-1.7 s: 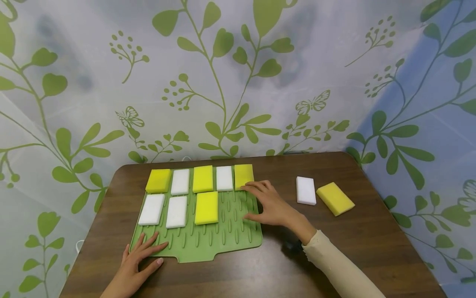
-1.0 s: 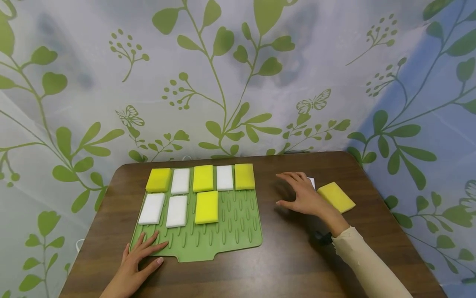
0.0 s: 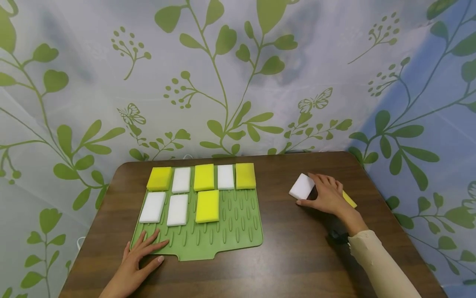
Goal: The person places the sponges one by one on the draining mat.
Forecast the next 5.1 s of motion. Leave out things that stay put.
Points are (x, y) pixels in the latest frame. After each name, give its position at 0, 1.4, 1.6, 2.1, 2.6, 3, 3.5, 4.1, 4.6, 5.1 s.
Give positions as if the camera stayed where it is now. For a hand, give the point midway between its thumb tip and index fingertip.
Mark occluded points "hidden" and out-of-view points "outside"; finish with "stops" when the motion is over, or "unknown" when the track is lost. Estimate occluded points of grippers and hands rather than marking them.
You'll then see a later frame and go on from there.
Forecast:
white sponge: (302, 187) (283, 192) (277, 195) (263, 202) (247, 208) (238, 208) (233, 209) stops
right hand: (307, 188) (290, 194) (284, 197) (269, 204) (253, 210) (243, 210) (238, 211) (237, 212) (248, 210) (282, 201)

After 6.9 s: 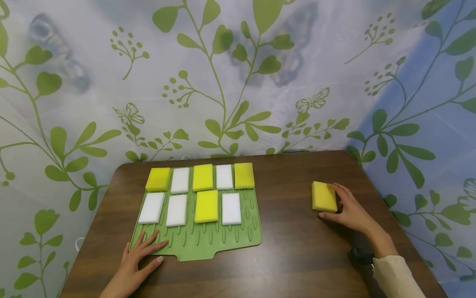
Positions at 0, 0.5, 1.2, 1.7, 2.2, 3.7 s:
yellow sponge: (324, 197) (324, 197) (307, 197) (284, 199) (265, 203) (252, 206)
right hand: (329, 200) (329, 199) (312, 199) (289, 201) (269, 205) (261, 209)

